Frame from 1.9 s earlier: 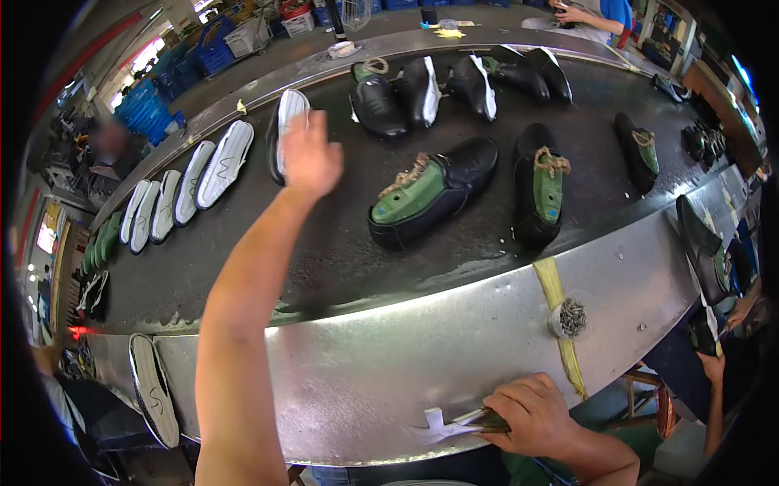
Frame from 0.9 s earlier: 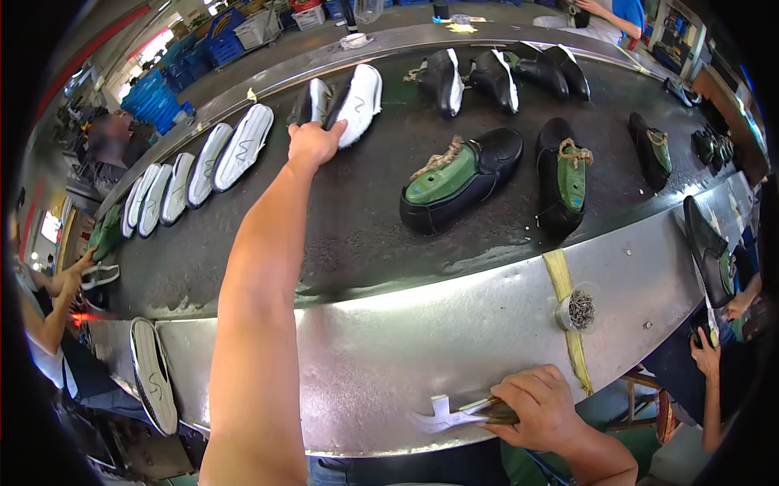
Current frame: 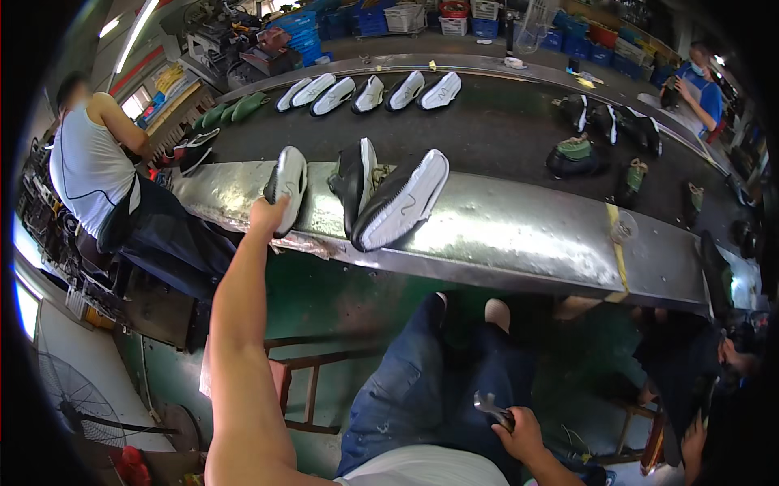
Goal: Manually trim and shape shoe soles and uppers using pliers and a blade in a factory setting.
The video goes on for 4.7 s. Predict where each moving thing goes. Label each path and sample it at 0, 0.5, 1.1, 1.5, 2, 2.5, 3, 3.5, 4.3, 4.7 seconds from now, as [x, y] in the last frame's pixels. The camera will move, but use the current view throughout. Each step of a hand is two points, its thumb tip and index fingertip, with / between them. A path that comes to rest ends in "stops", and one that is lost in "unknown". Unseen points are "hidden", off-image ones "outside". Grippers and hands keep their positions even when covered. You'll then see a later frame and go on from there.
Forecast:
metal lasting pliers: [493, 409] [523, 389] [536, 413] [480, 405] [468, 383] [477, 390] [483, 363] [509, 396] [510, 412] [484, 409]
black shoe with white insole: [286, 188] [398, 358] [482, 394] [449, 398] [442, 394] [442, 392] [445, 385] [476, 390] [484, 389] [484, 387]
left hand: [286, 197]/[270, 205] [376, 394]/[371, 346] [517, 375]/[517, 339] [454, 386]/[460, 345] [440, 364]/[445, 341] [443, 359]/[445, 337] [429, 381]/[434, 343] [451, 399]/[473, 369] [465, 420]/[465, 372] [460, 375]/[469, 375]
right hand: [496, 425]/[510, 409] [508, 412]/[521, 404] [524, 439]/[526, 432] [477, 438]/[470, 422] [468, 405]/[472, 393] [482, 418]/[485, 417] [458, 397]/[484, 381] [493, 414]/[497, 395] [517, 434]/[521, 416] [498, 431]/[504, 421]

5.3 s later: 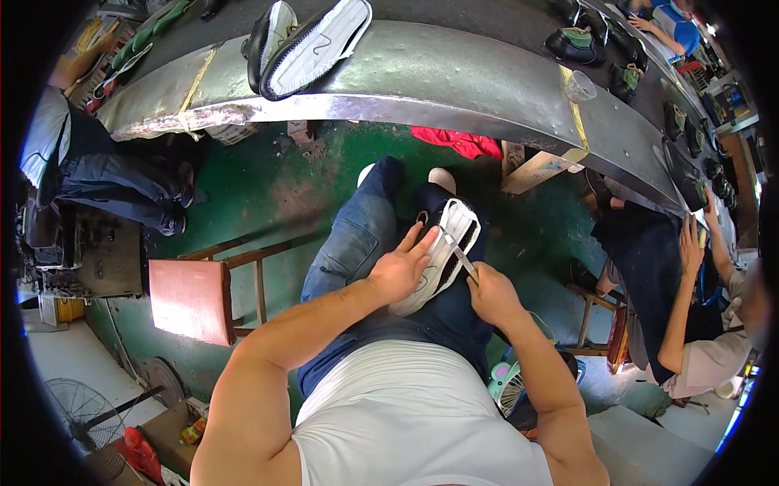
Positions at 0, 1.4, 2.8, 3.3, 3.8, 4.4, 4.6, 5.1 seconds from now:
metal lasting pliers: [463, 258] [474, 274] [445, 301] [500, 296] [462, 278] [446, 263] [449, 266] [466, 277]
black shoe with white insole: [438, 255] [436, 253] [374, 272] [433, 270] [435, 270] [425, 266] [429, 265] [433, 272]
left hand: [423, 255]/[428, 226] [408, 295]/[408, 235] [342, 205]/[387, 212] [433, 255]/[420, 217] [423, 255]/[410, 262] [416, 236]/[427, 235] [433, 244]/[425, 228] [449, 249]/[438, 237]
right hand: [470, 278]/[476, 270] [467, 302]/[468, 292] [480, 315]/[474, 289] [493, 328]/[489, 324] [473, 313]/[477, 310] [456, 287]/[463, 287] [450, 292]/[455, 294] [474, 302]/[460, 303]

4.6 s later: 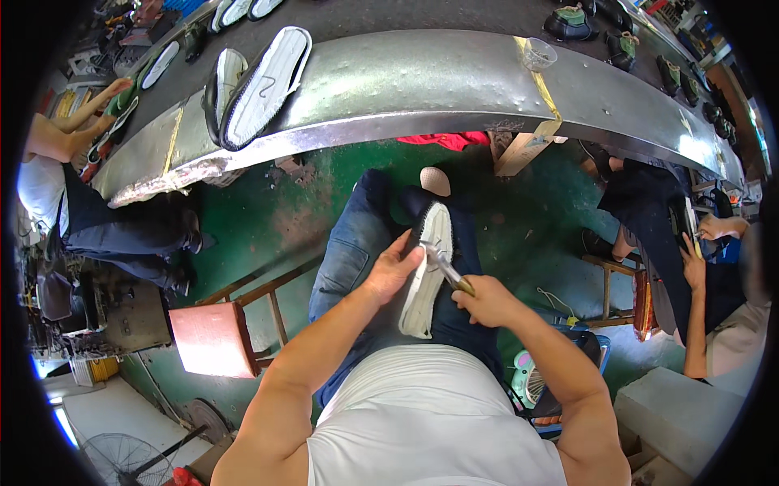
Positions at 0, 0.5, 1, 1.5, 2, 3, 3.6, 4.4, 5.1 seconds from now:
metal lasting pliers: [446, 267] [464, 275] [459, 238] [455, 298] [450, 309] [463, 249] [471, 266] [474, 261] [449, 281]
black shoe with white insole: [426, 270] [432, 275] [435, 277] [431, 275] [431, 277] [435, 270] [412, 66] outside outside
black shoe with white insole: [265, 87] [265, 87] [265, 87] [265, 87] [265, 87] [265, 87] [265, 87] [262, 91] [396, 277]
left hand: [424, 249]/[418, 232] [442, 250]/[433, 238] [447, 253]/[434, 242] [446, 257]/[437, 242] [443, 259]/[428, 240] [430, 303]/[402, 257] [400, 67]/[386, 52] [292, 40]/[277, 39] [391, 242]/[386, 208]
right hand: [450, 293]/[456, 294] [475, 300]/[464, 303] [470, 257]/[476, 268] [481, 319]/[477, 297] [471, 326]/[474, 317] [471, 283]/[472, 294] [479, 282]/[467, 291] [484, 272]/[466, 288] [453, 318]/[450, 303]

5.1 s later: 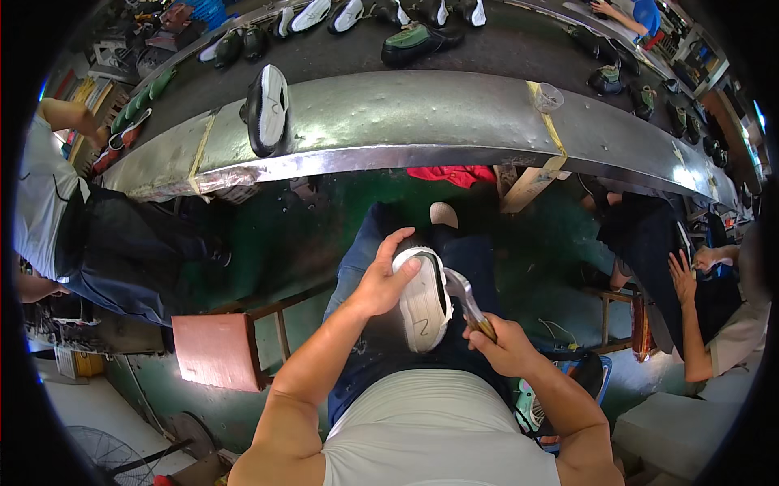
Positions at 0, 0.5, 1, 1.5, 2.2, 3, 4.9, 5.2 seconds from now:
metal lasting pliers: [467, 301] [446, 278] [439, 276] [498, 262] [481, 297] [488, 263] [466, 298] [485, 301]
black shoe with white insole: [421, 295] [416, 301] [422, 293] [450, 303] [446, 324] [456, 294] [448, 297] [451, 299]
left hand: [418, 263]/[412, 234] [414, 267]/[413, 235] [411, 260]/[414, 226] [449, 332]/[457, 299] [449, 360]/[462, 331] [453, 318]/[443, 268] [425, 296]/[425, 283] [442, 311]/[454, 284]
right hand: [472, 334]/[468, 322] [455, 305]/[457, 304] [457, 307]/[463, 296] [473, 304]/[477, 281] [458, 322]/[464, 295] [471, 314]/[481, 263] [481, 321]/[487, 308] [497, 324]/[504, 322]

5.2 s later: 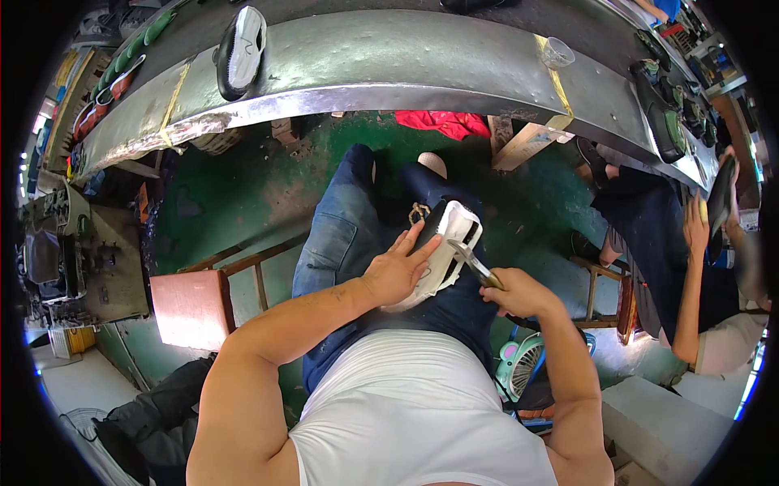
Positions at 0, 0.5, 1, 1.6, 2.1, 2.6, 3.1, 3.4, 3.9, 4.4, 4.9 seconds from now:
metal lasting pliers: [472, 261] [462, 244] [496, 270] [460, 276] [444, 256] [451, 238] [468, 219] [445, 212] [455, 283] [451, 304] [446, 264]
left hand: [425, 268]/[440, 240] [413, 282]/[402, 245] [399, 274]/[407, 213] [417, 256]/[408, 230] [406, 235]/[412, 222] [423, 241]/[410, 212] [426, 242]/[437, 217] [425, 246]/[407, 208] [429, 245]/[415, 215] [424, 283]/[413, 239] [416, 285]/[401, 236]
right hand: [484, 288]/[490, 286] [469, 273]/[472, 268] [478, 301]/[480, 285] [473, 304]/[470, 277] [460, 287]/[465, 276] [460, 267]/[464, 252] [470, 249]/[464, 258] [457, 239]/[457, 248] [468, 309]/[473, 304] [472, 326]/[469, 325] [461, 292]/[461, 289]

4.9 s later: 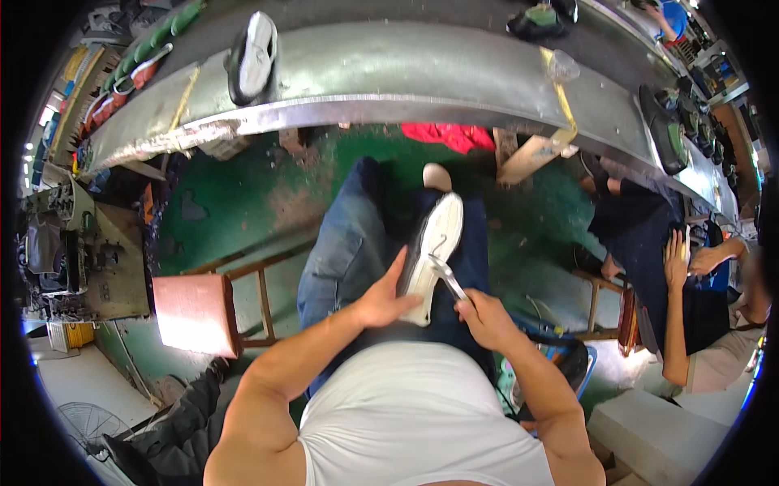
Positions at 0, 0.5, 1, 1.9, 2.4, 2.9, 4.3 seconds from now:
metal lasting pliers: [448, 278] [465, 275] [472, 241] [464, 223] [467, 271] stops
black shoe with white insole: [431, 258] [453, 30] [494, 6] stops
black shoe with white insole: hidden outside outside outside [355, 10] [350, 4] hidden
left hand: [418, 298]/[404, 250] [432, 44]/[421, 23] outside outside [335, 33]/[329, 45] [365, 13]/[348, 4] outside/[386, 9]
right hand: [461, 306]/[462, 302] [477, 287]/[462, 301] [485, 250]/[464, 264] [477, 229]/[460, 246] [477, 282]/[457, 292] [473, 280]/[456, 290] [478, 275]/[456, 287]

